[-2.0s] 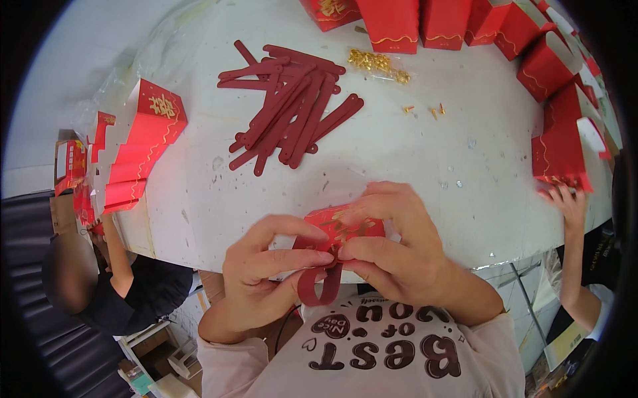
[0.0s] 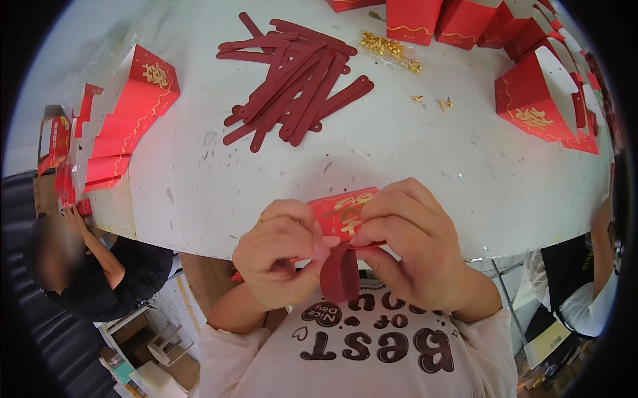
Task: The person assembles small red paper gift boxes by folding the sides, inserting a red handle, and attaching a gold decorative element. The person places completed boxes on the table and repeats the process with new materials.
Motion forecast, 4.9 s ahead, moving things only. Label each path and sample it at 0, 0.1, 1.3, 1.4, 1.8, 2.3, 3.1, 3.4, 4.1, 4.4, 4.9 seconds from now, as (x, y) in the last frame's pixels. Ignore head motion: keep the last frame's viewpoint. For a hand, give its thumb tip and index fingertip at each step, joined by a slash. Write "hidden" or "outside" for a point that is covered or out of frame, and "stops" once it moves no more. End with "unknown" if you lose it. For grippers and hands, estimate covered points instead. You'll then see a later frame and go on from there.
red paper gift box: (344, 219) (343, 220) (194, 276) (180, 285) hidden hidden hidden hidden hidden hidden hidden
red paper gift box: (535, 99) (535, 99) (535, 99) (541, 100) (398, 195) (348, 227) (365, 233) (361, 215) (312, 250) (330, 260) (396, 254)
dark red handle strap: (339, 275) (340, 268) (140, 288) (152, 287) hidden hidden hidden hidden hidden hidden hidden
left hand: (328, 254)/(331, 243) (337, 252)/(332, 230) (157, 292)/(146, 280) (160, 292)/(150, 279) (193, 262)/(179, 265) (335, 290)/(295, 217) (351, 271)/(336, 248) (329, 265)/(325, 236) (255, 295)/(269, 222) (287, 312)/(302, 253) (356, 313)/(357, 284)
right hand: (359, 252)/(365, 237) (362, 249)/(365, 234) (549, 120)/(568, 105) (557, 131)/(566, 118) (426, 238)/(435, 236) (381, 270)/(386, 214) (381, 276)/(400, 253) (370, 274)/(374, 231) (350, 306)/(348, 270) (361, 302)/(363, 273) (429, 292)/(432, 206)

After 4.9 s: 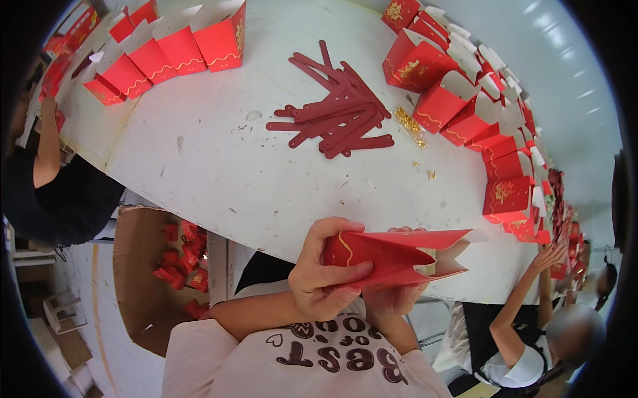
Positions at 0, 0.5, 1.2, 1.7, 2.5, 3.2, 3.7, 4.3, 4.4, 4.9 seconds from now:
red paper gift box: (391, 257) (366, 252) (368, 239) (365, 237) (374, 232) (367, 223) (374, 222) (367, 214) (366, 215) (372, 220)
dark red handle strap: (367, 144) (367, 144) (367, 144) (367, 144) (375, 144) (361, 281) (355, 274) (347, 271) (349, 268) (367, 267)
left hand: (362, 293)/(368, 267) (345, 268)/(341, 227) (346, 239)/(360, 234) (352, 243)/(364, 231) (362, 244)/(370, 232) (360, 223)/(368, 210) (359, 219)/(370, 209) (357, 219)/(365, 208) (358, 221)/(366, 208) (356, 237)/(367, 222)
right hand: (415, 286)/(418, 231) (385, 270)/(409, 224) (382, 244)/(385, 235) (375, 250)/(386, 234) (408, 144)/(409, 140) (372, 229)/(384, 215) (436, 180)/(435, 174) (373, 235)/(382, 231) (374, 236)/(385, 230) (377, 237)/(398, 224)

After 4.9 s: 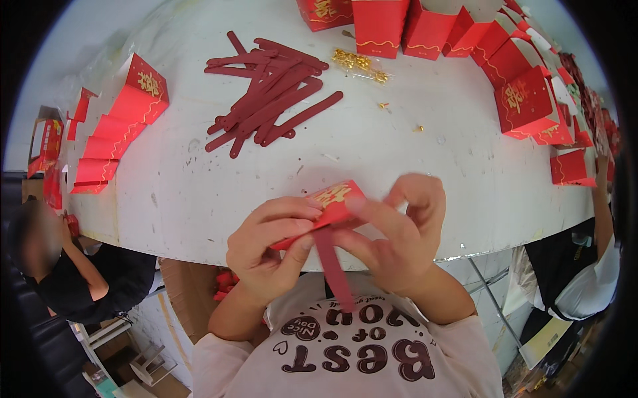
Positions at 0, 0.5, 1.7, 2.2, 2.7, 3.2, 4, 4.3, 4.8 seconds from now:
red paper gift box: (327, 209) (313, 224) (329, 208) (326, 208) (330, 204) (326, 213) stops
dark red handle strap: (334, 269) (309, 165) (282, 214) (274, 230) (289, 245) (308, 278) (318, 276) stops
left hand: (313, 235)/(313, 217) (298, 188)/(294, 140) (315, 204)/(312, 199) (305, 212)/(317, 197) (305, 234)/(314, 217) (307, 251)/(317, 236) (314, 255)/(323, 243) (307, 254)/(318, 245) (305, 253)/(318, 245)
right hand: (338, 228)/(348, 210) (327, 243)/(333, 215) (326, 251)/(338, 226) (327, 252)/(339, 226) (333, 253)/(343, 226) (334, 261)/(340, 233) (333, 261)/(340, 226) (331, 263)/(342, 222) (336, 263)/(331, 222)

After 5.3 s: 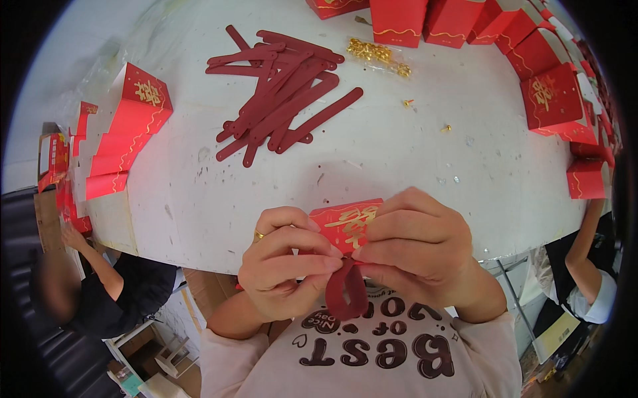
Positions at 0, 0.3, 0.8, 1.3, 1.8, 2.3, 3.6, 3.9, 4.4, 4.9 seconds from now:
red paper gift box: (347, 227) (354, 235) (359, 236) (360, 256) (357, 259) (356, 264) hidden hidden hidden hidden
red paper gift box: (553, 99) (553, 99) (553, 99) (553, 99) (553, 99) (553, 99) (366, 190) (377, 182) (373, 224) (380, 221)
dark red handle strap: (346, 291) (347, 275) (345, 250) (376, 330) (372, 317) (379, 244) hidden hidden hidden hidden
small gold pin: (348, 256) (354, 267) (363, 285) (371, 301) hidden hidden hidden hidden hidden hidden
left hand: (334, 266)/(341, 258) (341, 260)/(345, 245) (340, 249)/(338, 233) (363, 304)/(359, 309) (358, 297)/(336, 290) (368, 254)/(366, 231) (380, 274)/(277, 210) (366, 267)/(319, 211) (332, 270)/(326, 265) (340, 267)/(349, 272)
right hand: (364, 277)/(363, 254) (365, 260)/(367, 242) (368, 259)/(365, 234) (386, 301)/(402, 299) (386, 288)/(391, 285) (366, 268)/(359, 258) (328, 344)/(364, 256) (396, 262)/(419, 207) (391, 266)/(403, 253) (414, 249)/(409, 265)

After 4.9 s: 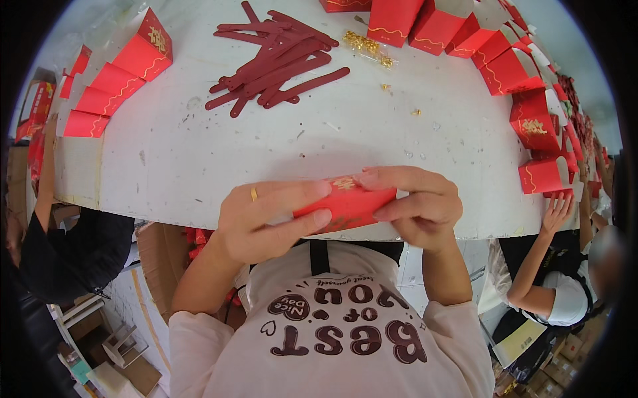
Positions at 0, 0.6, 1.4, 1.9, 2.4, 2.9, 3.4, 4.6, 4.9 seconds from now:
red paper gift box: (344, 204) (314, 173) (323, 165) (314, 167) (312, 167) (307, 159) (309, 165) (300, 190) (302, 191)
dark red handle strap: (309, 86) (309, 86) (404, 90) (298, 240) (297, 235) (291, 237) (308, 225) (315, 156) (303, 145)
small gold pin: (417, 112) (417, 112) hidden hidden (366, 176) (297, 186) hidden hidden hidden
left hand: (311, 214)/(323, 211) (300, 198)/(307, 185) (299, 174)/(302, 156) (289, 171)/(295, 158) (286, 172)/(295, 155) (285, 176)/(297, 159) (296, 179)/(299, 162) (301, 151)/(323, 138) (283, 111)/(295, 100)
right hand: (384, 202)/(381, 210) (406, 148)/(403, 140) (360, 144)/(359, 133) (370, 128)/(365, 113) (375, 179)/(378, 170) (312, 194)/(312, 179) (319, 186)/(322, 175) (316, 208)/(321, 192) (315, 212)/(325, 198)

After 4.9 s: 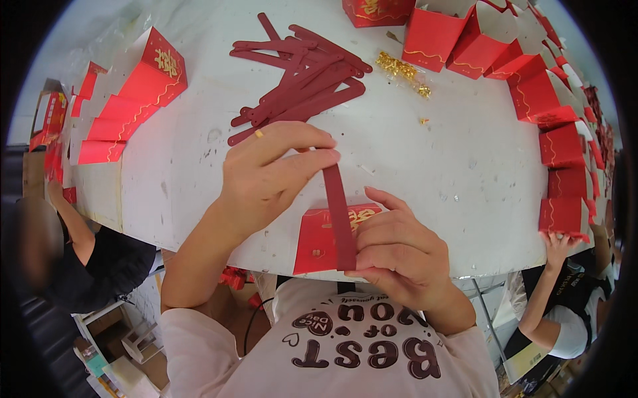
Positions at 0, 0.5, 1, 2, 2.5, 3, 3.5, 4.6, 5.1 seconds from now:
red paper gift box: (334, 239) (348, 229) (351, 225) (343, 235) (344, 234) (344, 231) (346, 233) (358, 255) (166, 255)
dark red handle strap: (338, 209) (329, 251) (331, 290) (334, 303) (333, 304) (332, 291) (336, 262) (366, 207) (125, 282)
left hand: (314, 161)/(329, 153) (334, 244)/(333, 236) (323, 273)/(341, 253) (319, 272)/(339, 273) (319, 271)/(339, 273) (321, 260)/(327, 256) (326, 252)/(334, 239) (344, 235)/(346, 221) (141, 279)/(138, 269)
right hand: (348, 273)/(359, 263) (351, 276)/(359, 262) (355, 270)/(366, 256) (351, 285)/(347, 262) (347, 279)/(358, 256) (353, 271)/(366, 254) (351, 256)/(364, 238) (365, 238)/(363, 223) (544, 218)/(584, 190)

